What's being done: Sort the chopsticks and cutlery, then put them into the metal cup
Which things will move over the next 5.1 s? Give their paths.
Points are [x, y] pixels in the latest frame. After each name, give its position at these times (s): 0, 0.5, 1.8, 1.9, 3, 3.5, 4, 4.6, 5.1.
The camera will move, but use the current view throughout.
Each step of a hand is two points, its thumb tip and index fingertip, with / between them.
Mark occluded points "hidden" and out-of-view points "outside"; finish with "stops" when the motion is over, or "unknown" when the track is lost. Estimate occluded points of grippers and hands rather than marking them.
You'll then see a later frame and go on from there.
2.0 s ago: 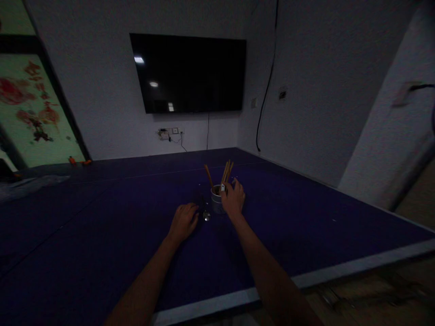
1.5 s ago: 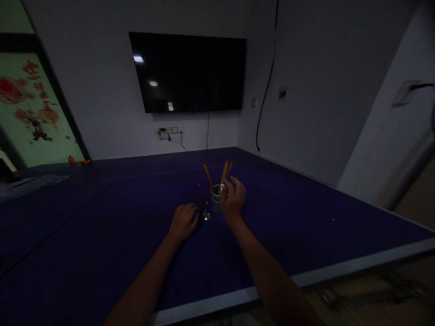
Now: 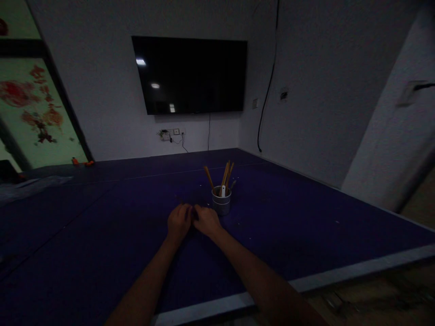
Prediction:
metal cup: [222, 201] [222, 201] [222, 201] [222, 201] [222, 201] [222, 201] [222, 201] [233, 194] [255, 193]
bunch of wooden chopsticks: [225, 177] [225, 177] [225, 177] [225, 177] [225, 177] [225, 177] [228, 182] [240, 176] [263, 174]
metal spoon: [194, 206] [205, 210] hidden hidden hidden hidden hidden hidden hidden
left hand: [190, 210]/[190, 208] [197, 218]/[203, 210] [197, 215]/[202, 202] [197, 216]/[202, 202] [198, 216]/[202, 203] [198, 216]/[202, 204] [198, 214]/[197, 216] [198, 215]/[196, 219] [183, 218]/[189, 221]
right hand: [195, 217]/[193, 213] [208, 198]/[203, 197] [221, 190]/[223, 193] [222, 190]/[223, 192] [221, 190]/[223, 190] [223, 190]/[222, 190] [210, 198]/[237, 191] [226, 193]/[244, 187] [246, 192]/[266, 186]

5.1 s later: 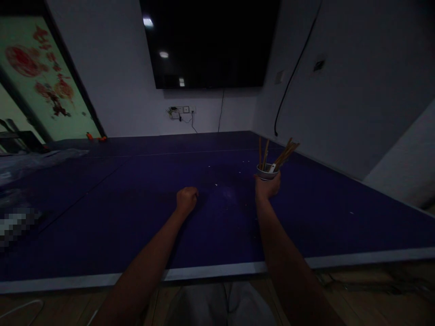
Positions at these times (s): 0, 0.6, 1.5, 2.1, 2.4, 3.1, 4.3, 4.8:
metal cup: [266, 177] [268, 178] [266, 179] [266, 179] [266, 179] [267, 178] [203, 183] [184, 178]
bunch of wooden chopsticks: [279, 158] [282, 160] [281, 159] [281, 159] [281, 159] [280, 160] [203, 158] [178, 156]
left hand: [191, 195]/[197, 198] [191, 195]/[197, 197] [199, 181]/[209, 177] [194, 177]/[212, 188] [192, 177]/[212, 185] [180, 178]/[180, 190] [210, 195]/[201, 177] [193, 185]/[180, 176]
right hand: [256, 175]/[279, 171] [255, 177]/[282, 175] [206, 186]/[195, 176] [213, 177]/[193, 188] [206, 178]/[194, 189] [257, 176]/[261, 168] [206, 183]/[201, 182] [207, 185]/[202, 177]

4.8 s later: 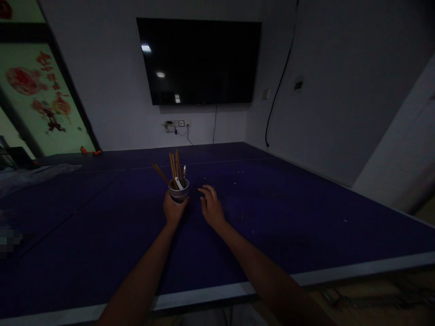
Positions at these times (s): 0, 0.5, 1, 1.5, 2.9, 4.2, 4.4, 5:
metal cup: [179, 191] [167, 191] stops
bunch of wooden chopsticks: [173, 170] [160, 172] [164, 172] [161, 171] [158, 171] [156, 174] [156, 173] [140, 165]
left hand: [189, 199]/[175, 189] [177, 197]/[163, 192] [179, 197]/[167, 190] [177, 195]/[162, 187] [167, 174]/[162, 172] [150, 157]/[155, 166] [150, 155]/[155, 163] [119, 144]/[124, 151]
right hand: [202, 198]/[197, 190] [207, 199]/[203, 190] [204, 201]/[200, 195] [206, 200]/[201, 196] [195, 204]/[193, 205] stops

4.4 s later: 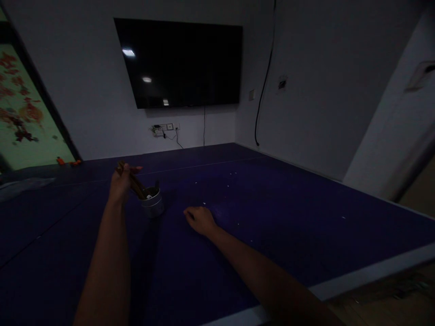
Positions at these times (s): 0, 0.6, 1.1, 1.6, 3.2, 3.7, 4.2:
bunch of wooden chopsticks: [134, 183] [110, 175] [56, 171] [97, 229] hidden hidden [118, 219]
left hand: [128, 162]/[136, 171] [85, 151]/[93, 159] [68, 167]/[64, 171] [116, 196]/[111, 196] unknown

